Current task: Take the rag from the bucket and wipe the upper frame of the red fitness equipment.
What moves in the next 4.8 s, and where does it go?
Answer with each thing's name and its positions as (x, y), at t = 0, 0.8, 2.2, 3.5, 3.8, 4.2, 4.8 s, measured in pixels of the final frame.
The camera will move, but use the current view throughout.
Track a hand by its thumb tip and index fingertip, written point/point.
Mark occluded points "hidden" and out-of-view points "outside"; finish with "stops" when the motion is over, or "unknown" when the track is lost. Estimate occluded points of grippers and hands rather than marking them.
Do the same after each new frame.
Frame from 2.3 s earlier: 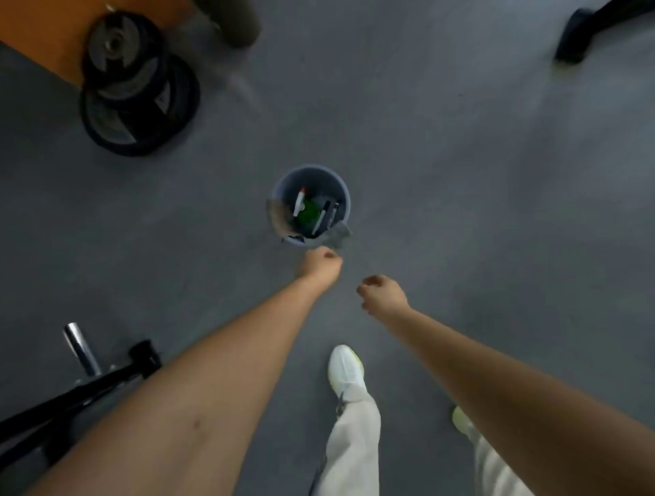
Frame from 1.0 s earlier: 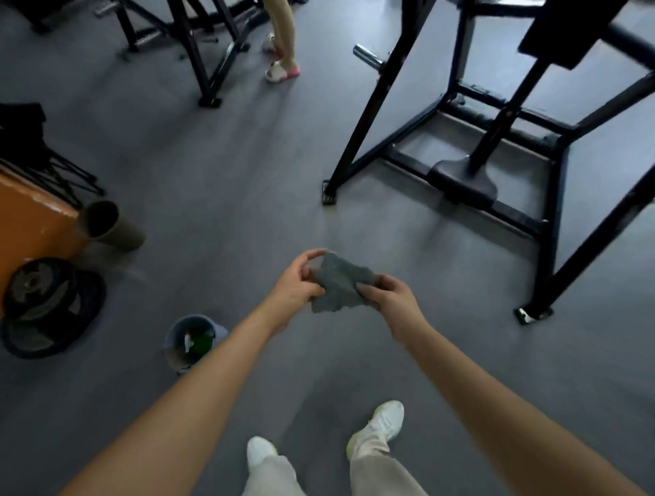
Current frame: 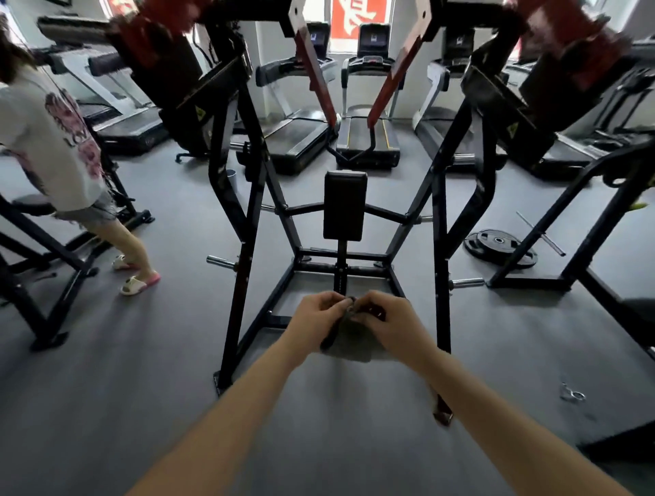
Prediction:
gray cleaning rag: (354, 335) (339, 237) (161, 9) (149, 5) outside (150, 1) outside
left hand: (348, 302)/(353, 306) (328, 230)/(328, 231) outside outside outside outside outside
right hand: (353, 317)/(352, 313) (342, 223)/(337, 223) (172, 25)/(168, 6) (178, 23)/(165, 14) outside (180, 13)/(167, 10) (179, 15)/(167, 8)

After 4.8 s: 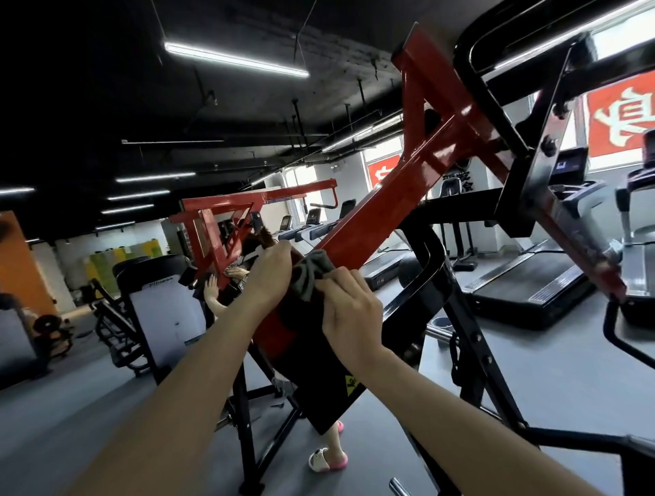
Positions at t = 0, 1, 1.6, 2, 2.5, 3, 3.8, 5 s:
gray cleaning rag: (310, 273) (365, 211) (371, 206) (397, 185) (458, 134) (465, 118) (464, 127) (422, 96)
left hand: (287, 249)/(295, 262) (311, 235)/(325, 242) (339, 216)/(348, 215) (363, 200)/(367, 197) (406, 169)/(414, 157) (407, 170)/(416, 161) (407, 169)/(416, 159) (404, 162)/(407, 156)
right hand: (336, 290)/(320, 288) (388, 220)/(375, 220) (392, 222)/(380, 216) (402, 215)/(397, 202) (458, 170)/(452, 148) (469, 148)/(471, 112) (459, 164)/(466, 133) (424, 127)/(417, 107)

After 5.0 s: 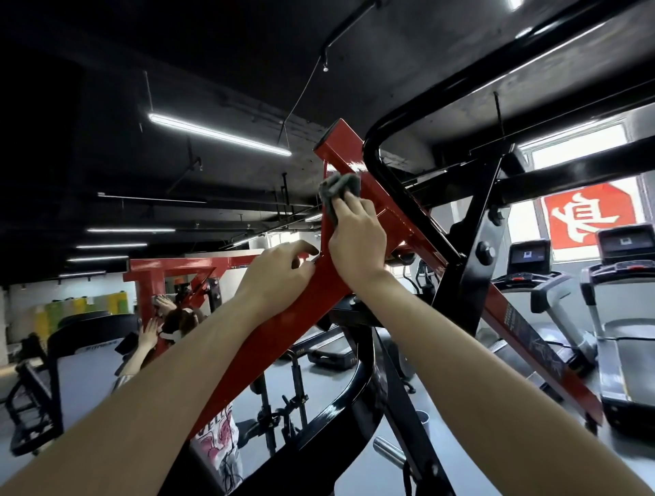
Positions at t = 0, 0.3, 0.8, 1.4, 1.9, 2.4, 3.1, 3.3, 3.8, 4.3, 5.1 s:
gray cleaning rag: (339, 189) (335, 210) (334, 228) (338, 215) (334, 185) (416, 218) (350, 126) (343, 133) (372, 156) (396, 195) (418, 214)
left hand: (310, 260)/(319, 252) (314, 261)/(321, 254) (312, 260)/(321, 251) (314, 260)/(320, 250) (315, 239)/(320, 227) (343, 213)/(352, 200) (345, 186)/(333, 141) (339, 187)/(327, 141) (342, 198)/(325, 148) (341, 199)/(331, 163) (400, 220)/(374, 210)
right hand: (341, 222)/(334, 199) (343, 241)/(335, 223) (362, 255)/(342, 244) (357, 242)/(341, 228) (339, 215)/(330, 201) (440, 234)/(424, 216) (374, 142)/(366, 149) (367, 146)/(358, 149) (382, 159)/(364, 156) (419, 208)/(405, 206) (433, 213)/(424, 217)

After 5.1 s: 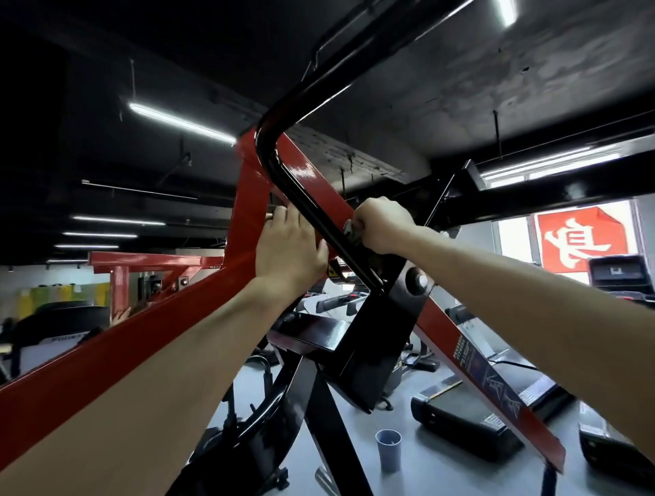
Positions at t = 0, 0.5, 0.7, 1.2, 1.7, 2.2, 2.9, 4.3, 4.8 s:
gray cleaning rag: (352, 229) (360, 235) (358, 238) (361, 230) (299, 161) (319, 184) (347, 227) (352, 269) (342, 273)
left hand: (325, 235)/(301, 221) (332, 265)/(303, 222) (335, 265)/(303, 228) (331, 264)/(304, 227) (333, 266)/(307, 218) (331, 261)/(309, 227) (317, 269)/(306, 227) (343, 340)/(358, 317) (319, 358)/(349, 344)
right hand: (369, 229)/(359, 233) (378, 237)/(372, 236) (374, 243)/(371, 242) (370, 242)/(372, 240) (316, 186)/(312, 176) (342, 201)/(329, 195) (351, 238)/(342, 240) (373, 274)/(351, 268) (360, 282)/(349, 277)

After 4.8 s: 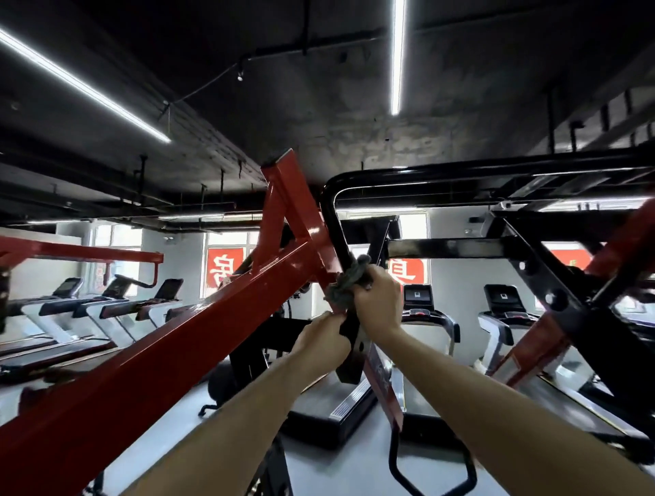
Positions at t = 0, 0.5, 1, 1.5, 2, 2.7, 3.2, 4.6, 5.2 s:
gray cleaning rag: (347, 282) (332, 209) (347, 208) (518, 191) (584, 179) (611, 241) (611, 245) (635, 297) outside
left hand: (340, 342)/(352, 333) (317, 241)/(327, 234) (337, 234)/(345, 221) (462, 241)/(477, 206) (532, 242)/(546, 208) (624, 313)/(625, 292) (600, 335)/(608, 324) (615, 301)/(623, 271) (642, 243)/outside
right hand: (359, 290)/(355, 286) (338, 226)/(327, 220) (364, 221)/(360, 194) (530, 200)/(522, 179) (595, 192)/(592, 173) (644, 260)/(635, 259) outside/(641, 252) (637, 309)/(618, 287) outside

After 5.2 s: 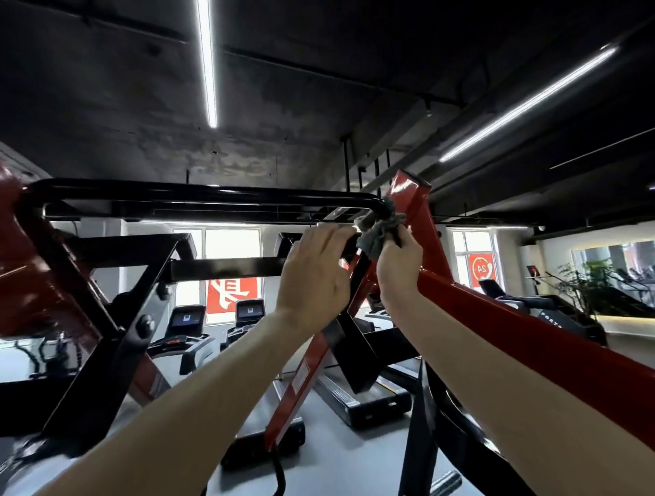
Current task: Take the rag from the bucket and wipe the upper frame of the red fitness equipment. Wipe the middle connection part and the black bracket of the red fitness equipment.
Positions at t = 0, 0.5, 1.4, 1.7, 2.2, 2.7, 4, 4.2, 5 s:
gray cleaning rag: (377, 229) (286, 183) (161, 176) (66, 171) (70, 301) (90, 313) (86, 396) (110, 381) (113, 387)
left hand: (333, 268)/(351, 229) (197, 240)/(195, 184) (14, 256)/(7, 203) outside/(7, 254) outside outside/(2, 340) (33, 411)/(32, 429) (47, 386)/(23, 429) (80, 366)/(81, 356)
right hand: (385, 240)/(373, 226) (270, 218)/(262, 181) (155, 223)/(133, 175) (51, 213)/(28, 186) (71, 344)/(46, 318) (95, 369)/(90, 354) (91, 408)/(86, 374) (109, 405)/(98, 374) (119, 413)/(112, 380)

